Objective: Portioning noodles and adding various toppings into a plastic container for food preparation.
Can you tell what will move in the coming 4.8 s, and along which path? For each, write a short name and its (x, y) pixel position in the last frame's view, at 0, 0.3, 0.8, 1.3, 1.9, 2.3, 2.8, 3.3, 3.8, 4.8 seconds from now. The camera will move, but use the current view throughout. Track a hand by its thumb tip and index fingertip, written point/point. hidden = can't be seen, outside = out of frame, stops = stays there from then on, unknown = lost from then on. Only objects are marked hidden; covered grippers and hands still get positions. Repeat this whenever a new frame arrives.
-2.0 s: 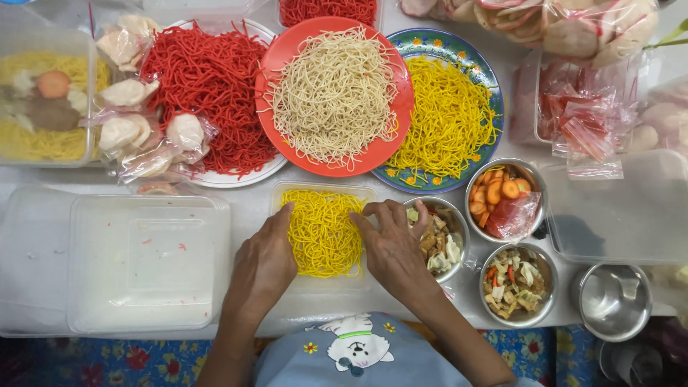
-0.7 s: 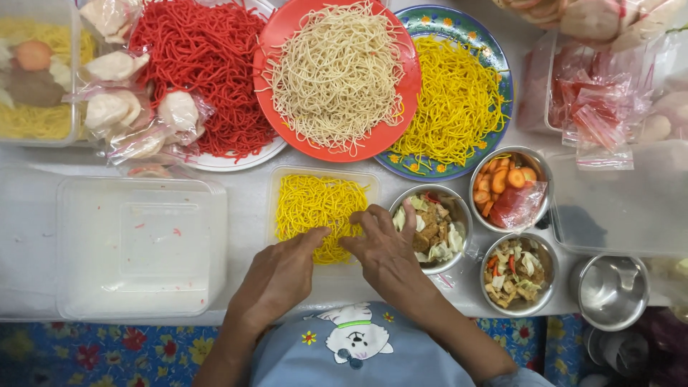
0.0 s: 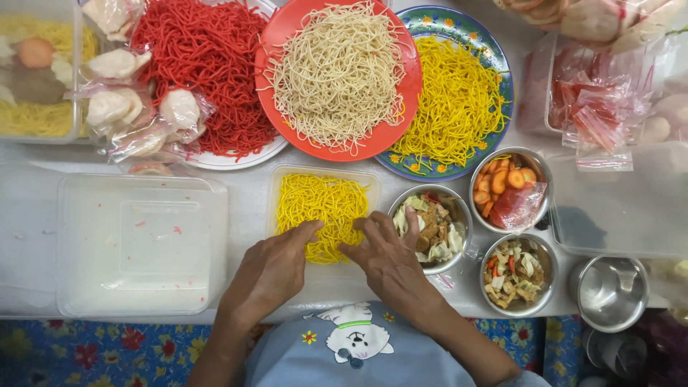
left hand: (298, 251)/(320, 226) (300, 242)/(320, 215) (297, 235)/(320, 202) (285, 231)/(303, 203) (288, 238)/(307, 205) (300, 224)/(323, 192) (292, 233)/(318, 208) (306, 242)/(312, 218) (310, 237)/(314, 218) (316, 244)/(318, 227)
right hand: (365, 255)/(338, 248) (367, 255)/(350, 256) (370, 246)/(349, 240) (366, 242)/(347, 234) (362, 240)/(330, 222) (362, 226)/(338, 210) (366, 229)/(344, 214) (351, 240)/(344, 224) (349, 245)/(341, 225) (351, 255)/(350, 242)

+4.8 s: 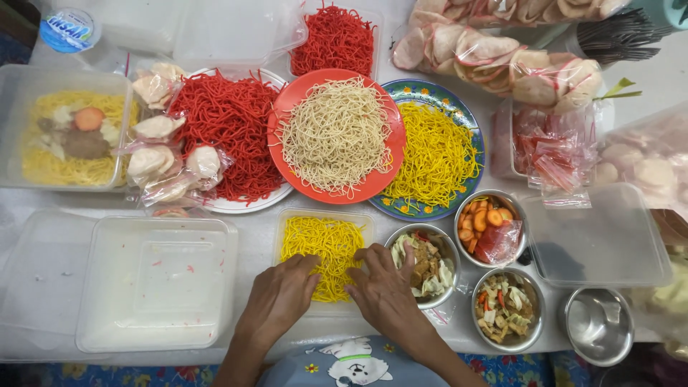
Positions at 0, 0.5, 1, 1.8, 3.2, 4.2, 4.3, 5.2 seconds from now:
left hand: (316, 278)/(318, 263) (311, 268)/(314, 252) (302, 264)/(316, 246) (302, 263)/(316, 241) (289, 272)/(305, 251) (295, 282)/(311, 273) (299, 275)/(312, 261) (301, 266)/(315, 249)
right hand: (348, 288)/(347, 276) (346, 283)/(342, 265) (344, 267)/(341, 251) (340, 256)/(334, 232) (356, 259)/(334, 247) (359, 274)/(328, 260) (359, 267)/(339, 255) (364, 258)/(342, 238)

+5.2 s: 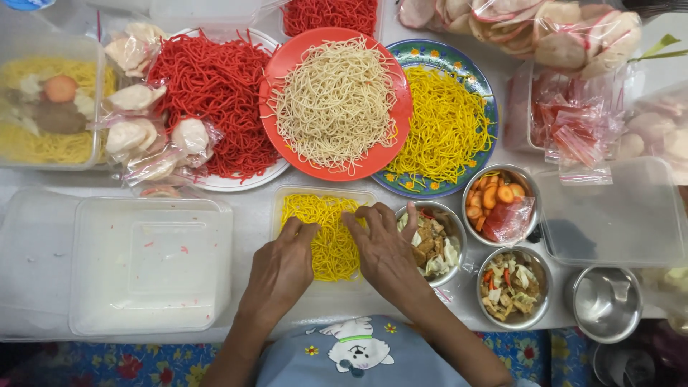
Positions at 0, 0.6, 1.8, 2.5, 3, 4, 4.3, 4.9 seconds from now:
left hand: (302, 247)/(316, 229) (295, 245)/(312, 222) (284, 252)/(298, 231) (296, 248)/(317, 222) (295, 246)/(311, 214) (305, 250)/(322, 226) (315, 246)/(321, 228) (304, 237)/(305, 225)
right hand: (368, 238)/(345, 217) (360, 241)/(336, 227) (370, 246)/(346, 231) (357, 249)/(328, 232) (353, 251)/(325, 232) (354, 254)/(329, 232) (372, 257)/(367, 240) (418, 261)/(415, 254)

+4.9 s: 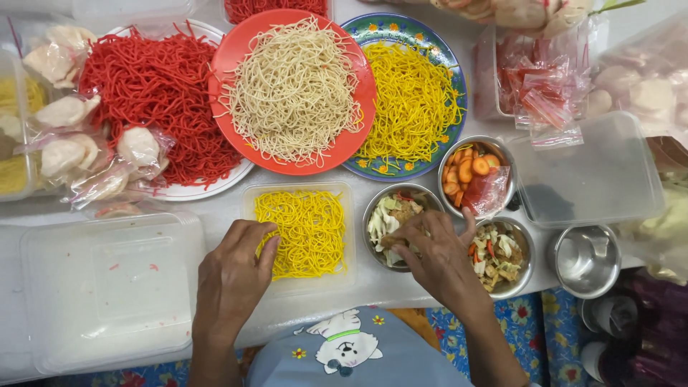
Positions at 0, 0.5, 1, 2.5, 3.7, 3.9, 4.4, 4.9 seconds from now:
brown fried topping piece: (389, 242) (315, 218) (310, 211) (315, 227) (312, 221) stops
left hand: (274, 239)/(274, 226) (268, 246)/(266, 234) (274, 246)/(273, 234) (301, 251)/(299, 233) (281, 249)/(278, 236) (279, 247)/(279, 234) (276, 248)/(272, 233) (279, 249)/(279, 239)
right hand: (396, 248)/(392, 241) (321, 217)/(317, 214) (317, 212)/(308, 204) (320, 222)/(312, 218) (323, 238)/(310, 215) (320, 235)/(310, 216) (323, 234)/(313, 215) (321, 229)/(308, 216)

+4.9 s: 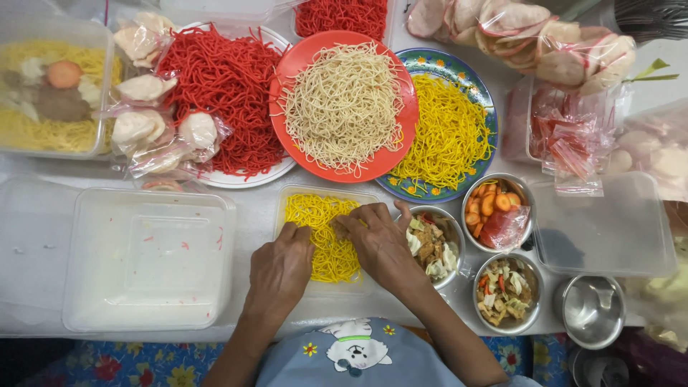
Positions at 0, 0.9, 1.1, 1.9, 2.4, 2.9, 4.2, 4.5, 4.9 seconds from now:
round carrot slice: (503, 202) (503, 202) (503, 202) (503, 202) (509, 201) (508, 202) (341, 252) stops
left hand: (309, 247)/(308, 238) (313, 254)/(310, 244) (316, 254)/(314, 236) (320, 244)/(317, 228) (315, 244)/(313, 229) (315, 245)/(312, 229) (345, 255)/(334, 257) (342, 253)/(335, 254) (344, 251)/(336, 247)
right hand: (351, 235)/(340, 221) (350, 249)/(348, 237) (347, 258)/(344, 241) (519, 220)/(522, 212) (504, 215)/(516, 198) (499, 213)/(512, 198) (357, 259)/(355, 252) (433, 243)/(433, 228) (437, 255)/(440, 238)

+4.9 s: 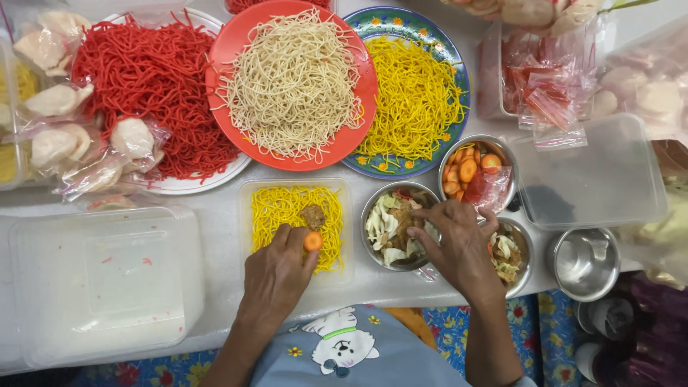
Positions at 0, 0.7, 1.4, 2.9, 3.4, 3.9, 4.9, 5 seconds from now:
left hand: (315, 243)/(305, 240) (326, 249)/(319, 234) (350, 237)/(349, 230) (292, 222)/(286, 224) (381, 242)/(367, 243) (377, 232)/(366, 238) (263, 249)/(258, 260) (267, 248)/(267, 260)
right hand: (411, 235)/(414, 216) (401, 242)/(404, 220) (395, 238)/(397, 220) (384, 211)/(380, 197) (389, 212)/(387, 201) (387, 212)/(390, 205) (299, 237)/(293, 239) (295, 235)/(293, 241)

